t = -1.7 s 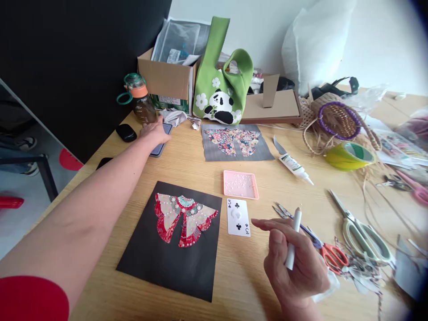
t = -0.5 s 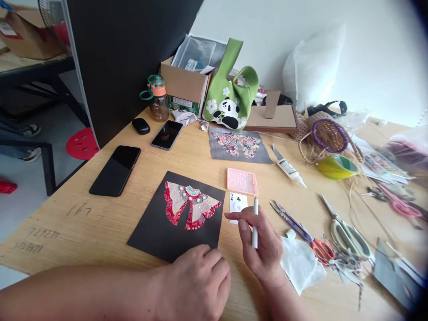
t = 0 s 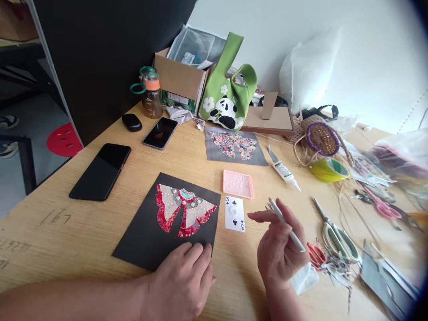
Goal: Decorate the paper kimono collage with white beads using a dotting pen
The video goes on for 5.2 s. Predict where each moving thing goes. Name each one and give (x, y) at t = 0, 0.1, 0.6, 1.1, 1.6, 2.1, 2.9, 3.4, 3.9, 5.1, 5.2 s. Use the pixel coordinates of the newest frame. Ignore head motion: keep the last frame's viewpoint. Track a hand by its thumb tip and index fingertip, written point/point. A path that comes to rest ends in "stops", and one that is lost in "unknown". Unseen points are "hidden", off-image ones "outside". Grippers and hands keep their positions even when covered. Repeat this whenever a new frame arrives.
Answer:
white dotting pen: (286, 225) (281, 223) (273, 217) (257, 215) (234, 226) (223, 224) (215, 231) (217, 230) (224, 225) (219, 226) (216, 226)
left hand: (215, 278)/(211, 261) (215, 274)/(212, 255) (215, 271)/(213, 249) (214, 273)/(214, 249) (208, 275)/(210, 254) (208, 275)/(212, 252) (208, 276)/(207, 265) stops
right hand: (282, 223)/(278, 202) (277, 219)/(272, 201) (266, 209)/(265, 210) (249, 213)/(250, 212) (228, 224)/(227, 225) (219, 224)/(216, 222) (216, 231)/(209, 232) (218, 230)/(211, 231) (223, 225)/(219, 227) (219, 226)/(214, 228) (217, 226)/(211, 227)

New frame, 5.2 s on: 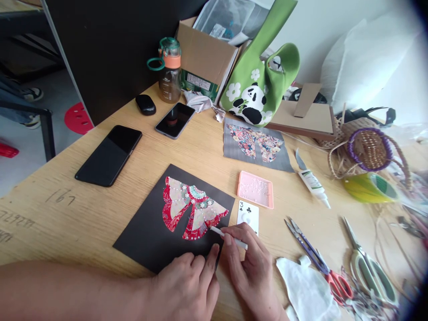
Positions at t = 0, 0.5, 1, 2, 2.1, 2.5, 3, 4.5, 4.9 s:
white dotting pen: (228, 237) (231, 239) (229, 242) (228, 239) (229, 241) (250, 257) hidden (268, 181) (242, 241)
left hand: (208, 287)/(209, 273) (208, 287)/(209, 274) (210, 292)/(213, 270) (210, 291)/(212, 269) (211, 290)/(212, 269) (212, 296)/(211, 274) (211, 295)/(217, 275) (210, 296)/(212, 274) (210, 300)/(214, 274)
right hand: (229, 237)/(222, 238) (232, 238)/(226, 241) (229, 239)/(222, 243) (228, 238)/(222, 241) (230, 238)/(224, 244) (247, 252)/(229, 241) (222, 258)/(209, 252) (264, 188)/(258, 181) (243, 238)/(220, 224)

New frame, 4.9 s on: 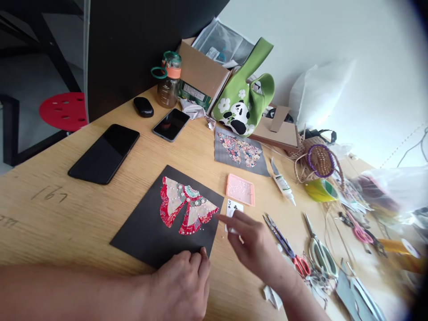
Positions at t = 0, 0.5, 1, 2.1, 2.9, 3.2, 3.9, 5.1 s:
white dotting pen: (233, 231) (241, 220) (248, 210) (235, 264) (262, 198) (264, 204) (272, 221) (259, 222)
left hand: (205, 286)/(207, 264) (206, 286)/(206, 267) (205, 284)/(205, 265) (205, 281)/(208, 264) (204, 286)/(206, 264) (205, 284)/(206, 264) (204, 279)/(206, 264) (204, 273)/(206, 262)
right hand: (234, 229)/(214, 218) (220, 247)/(202, 229) (242, 208)/(230, 202) (239, 255)/(223, 237) (253, 191)/(251, 196) (271, 186)/(262, 194) (265, 217)/(260, 215) (254, 220)/(253, 219)

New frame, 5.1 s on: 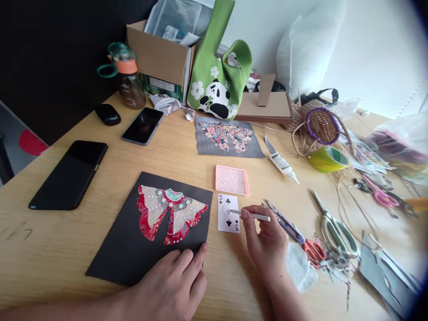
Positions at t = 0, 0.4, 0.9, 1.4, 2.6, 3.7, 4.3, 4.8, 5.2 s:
white dotting pen: (249, 215) (252, 215) (250, 214) (251, 211) (240, 185) (243, 195) (241, 197) stops
left hand: (195, 284)/(198, 270) (196, 287)/(199, 269) (196, 290)/(199, 269) (196, 285)/(200, 268) (196, 282)/(206, 263) stops
right hand: (244, 214)/(244, 212) (246, 213)/(246, 212) (249, 214)/(244, 212) (252, 212)/(248, 211) (237, 182)/(235, 187) (247, 186)/(242, 198) (238, 190)/(237, 203) stops

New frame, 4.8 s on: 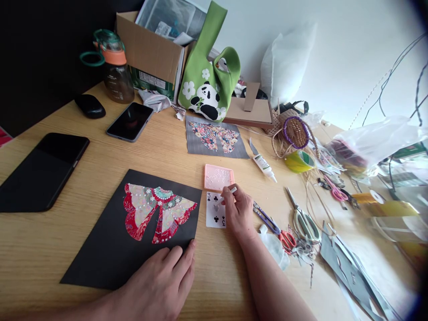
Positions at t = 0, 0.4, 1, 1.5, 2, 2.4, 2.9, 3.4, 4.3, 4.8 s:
white dotting pen: (227, 194) (227, 195) (222, 201) (206, 209) (196, 215) (194, 215) (193, 215) (193, 215) (203, 212) (238, 186)
right hand: (225, 187)/(224, 200) (225, 188)/(224, 200) (222, 190)/(217, 204) (206, 202)/(203, 213) (195, 209)/(193, 219) (193, 210)/(191, 219) (193, 210)/(190, 221) (192, 210)/(189, 220) (203, 206)/(200, 217) (240, 178)/(234, 189)

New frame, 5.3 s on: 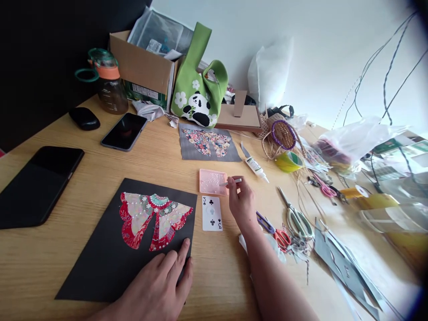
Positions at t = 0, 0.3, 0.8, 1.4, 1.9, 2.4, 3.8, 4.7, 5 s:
white dotting pen: (231, 182) (230, 183) (229, 183) (226, 205) (224, 204) (223, 204) (190, 224) stops
right hand: (230, 178)/(228, 185) (229, 178)/(227, 185) (227, 178)/(226, 187) (227, 195)/(224, 210) (222, 197)/(220, 210) (221, 197)/(220, 210) (190, 220)/(188, 228) stops

